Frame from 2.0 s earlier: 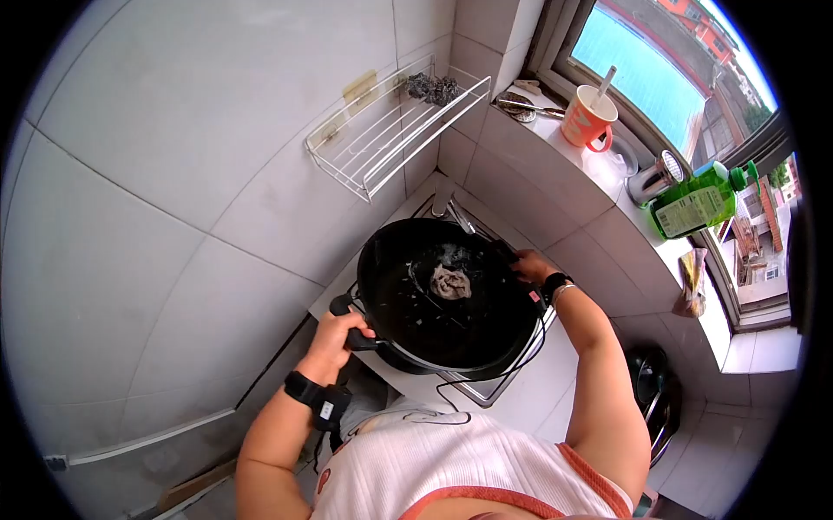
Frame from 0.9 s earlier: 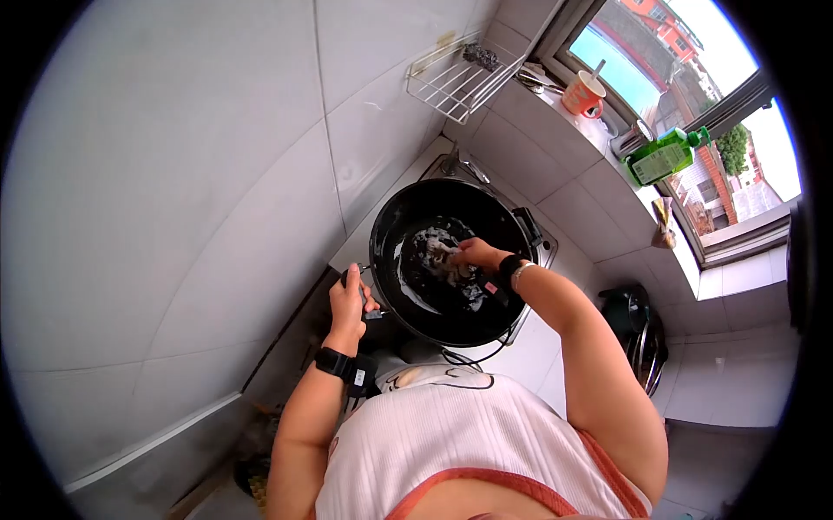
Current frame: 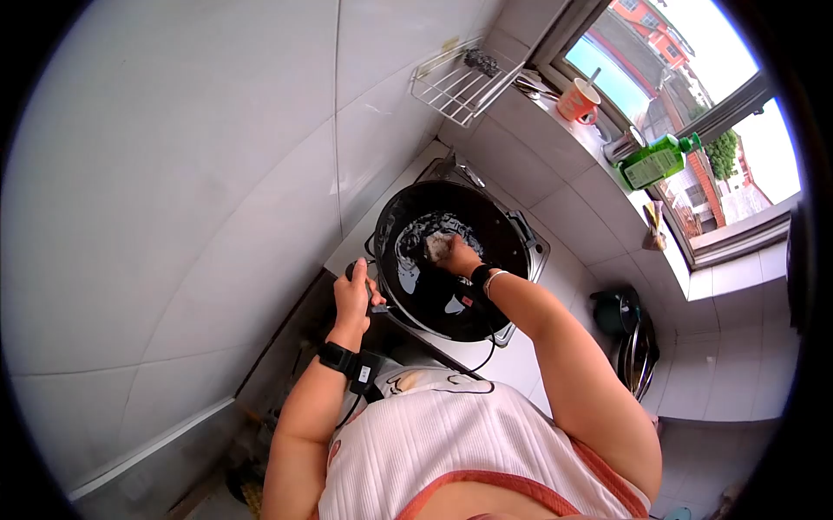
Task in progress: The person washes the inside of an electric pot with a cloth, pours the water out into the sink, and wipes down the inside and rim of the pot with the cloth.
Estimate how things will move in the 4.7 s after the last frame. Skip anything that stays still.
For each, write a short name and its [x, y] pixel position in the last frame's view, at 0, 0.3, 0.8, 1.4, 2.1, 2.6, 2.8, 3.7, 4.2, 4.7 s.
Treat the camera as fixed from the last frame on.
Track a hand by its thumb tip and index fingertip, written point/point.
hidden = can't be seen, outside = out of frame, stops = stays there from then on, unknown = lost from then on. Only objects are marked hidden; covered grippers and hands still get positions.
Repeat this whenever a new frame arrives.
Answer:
grey dishcloth: [439, 246] [440, 251] [450, 241] [417, 252] [457, 220] [410, 273] [439, 294] [413, 241] [464, 253] [425, 255]
right hand: [436, 262]/[448, 252] [441, 244]/[446, 242] [454, 254]/[455, 244] [403, 292]/[393, 272] [441, 245]/[443, 227] [413, 319]/[397, 313] [448, 338]/[447, 337] [382, 262]/[382, 253] [452, 283]/[452, 262] [410, 239]/[409, 241]

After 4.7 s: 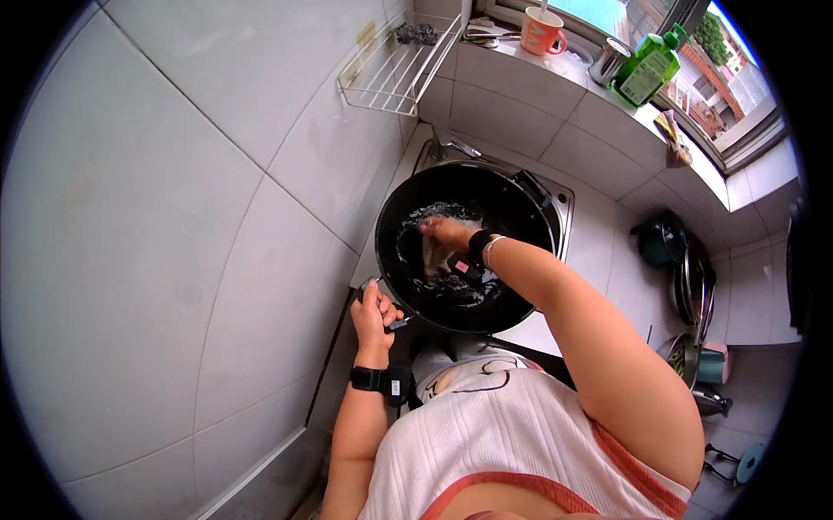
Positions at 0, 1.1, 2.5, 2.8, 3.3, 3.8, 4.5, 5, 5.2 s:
grey dishcloth: [436, 250] [389, 242] [459, 220] [451, 241] [458, 188] [394, 205] [430, 304] [471, 255] [468, 236]
right hand: [419, 237]/[420, 239] [396, 249]/[377, 241] [438, 257]/[439, 228] [432, 251]/[431, 243] [468, 174]/[468, 170] [399, 209]/[396, 209] [453, 317]/[447, 320] [483, 248]/[488, 234] [470, 252]/[476, 238]

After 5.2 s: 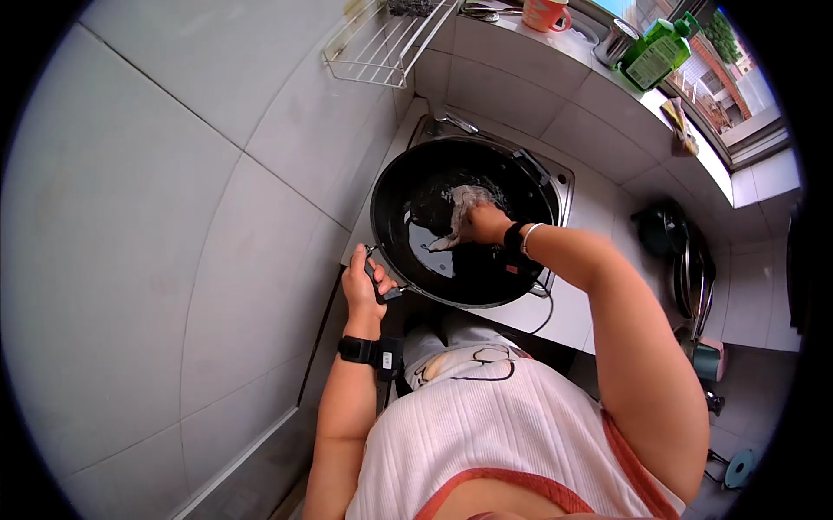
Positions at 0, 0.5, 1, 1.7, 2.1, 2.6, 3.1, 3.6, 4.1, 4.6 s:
grey dishcloth: [463, 213] [456, 212] [408, 184] [419, 292] [524, 251] [472, 176] [457, 202] [485, 186] [426, 158] [417, 295]
left hand: [358, 245]/[369, 265] [359, 246]/[370, 266] [360, 249]/[371, 270] [356, 255]/[368, 273] stops
right hand: [465, 230]/[471, 216] [444, 195]/[450, 193] [404, 168]/[405, 156] [448, 308]/[437, 313] [553, 259]/[551, 261] [488, 180]/[479, 169] [466, 226]/[462, 223] [496, 170]/[500, 164] [423, 159]/[421, 147] [431, 302]/[421, 305]

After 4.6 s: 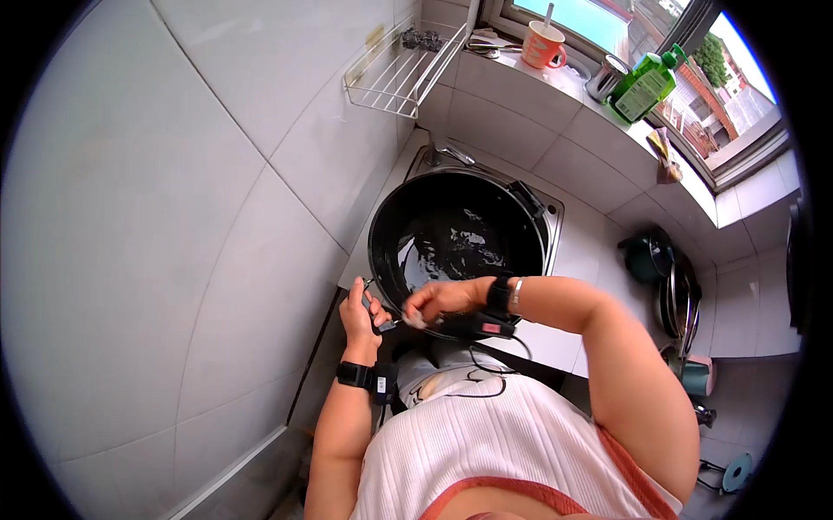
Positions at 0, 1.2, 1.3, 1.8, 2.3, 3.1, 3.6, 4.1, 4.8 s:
grey dishcloth: [415, 316] [389, 266] [404, 283] [467, 236] [419, 270] [435, 234] [454, 253] [472, 231] [461, 251]
right hand: [428, 323]/[419, 326] [423, 291]/[415, 300] [444, 309]/[436, 318] [488, 262]/[468, 264] [425, 311]/[407, 303] [435, 264]/[426, 245] [453, 222]/[447, 222] [435, 265]/[447, 232] [447, 248]/[453, 253]

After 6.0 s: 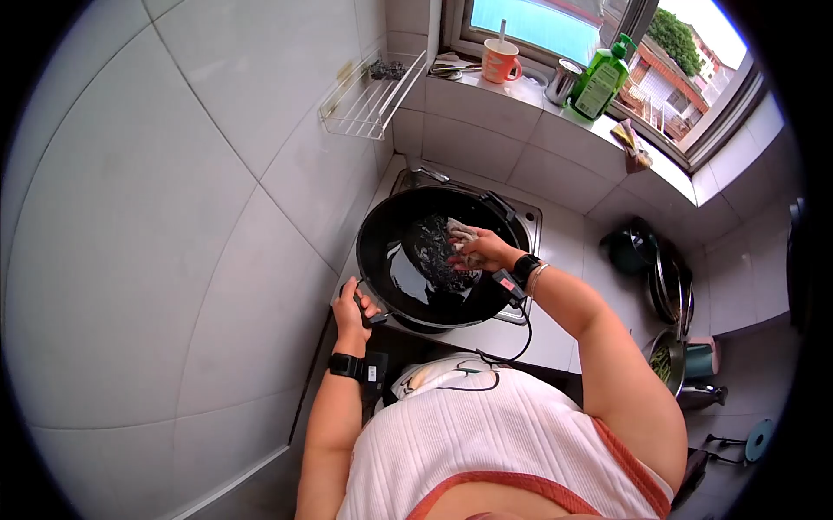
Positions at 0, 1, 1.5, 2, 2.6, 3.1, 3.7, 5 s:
black electric pot: [442, 256] [442, 255] [456, 248] [469, 231] [473, 215] [468, 224] [465, 218] [455, 214]
grey dishcloth: [463, 242] [458, 233] [517, 222] [518, 224] [498, 240] [485, 263] [511, 211] [498, 183]
left hand: [352, 276]/[357, 294] [353, 276]/[357, 294] [360, 264]/[365, 282] [394, 222]/[397, 233] [456, 135]/[460, 145] [476, 135]/[481, 142] [399, 223]/[404, 233] [413, 251]/[410, 257]
right hand: [464, 252]/[453, 231] [455, 232]/[466, 243] [506, 228]/[512, 222] [514, 232]/[507, 224] [492, 250]/[484, 246] [480, 272]/[469, 266] [508, 220]/[499, 207] [493, 190]/[488, 183]

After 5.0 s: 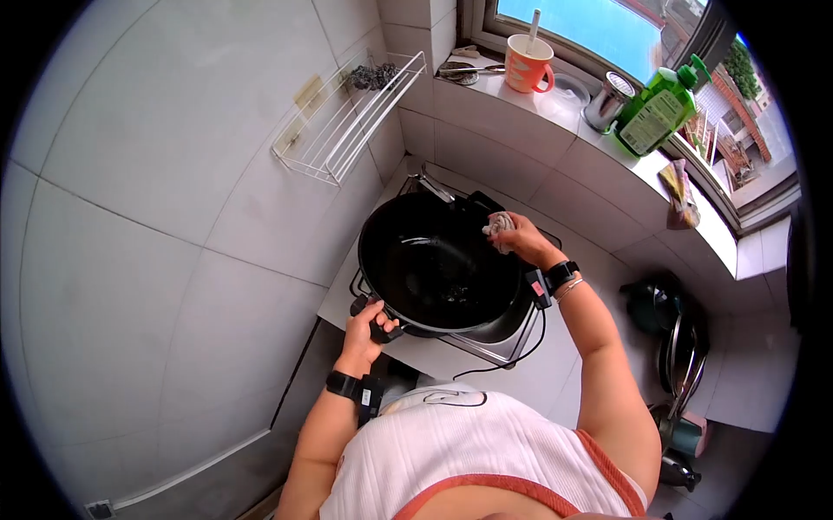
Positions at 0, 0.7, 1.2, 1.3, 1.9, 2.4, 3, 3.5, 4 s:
black electric pot: [437, 263] [431, 265] [424, 262] [423, 259] stops
grey dishcloth: [498, 230] [472, 230] [452, 263] [446, 259] [424, 313] [442, 239] [433, 246] [428, 241] [382, 265]
right hand: [493, 234]/[491, 222] [470, 219]/[490, 215] [468, 273]/[457, 262] [452, 272]/[447, 258] [443, 327]/[421, 323] [447, 261]/[439, 246] [425, 200]/[419, 174] [438, 267]/[444, 245] [388, 287]/[379, 271]

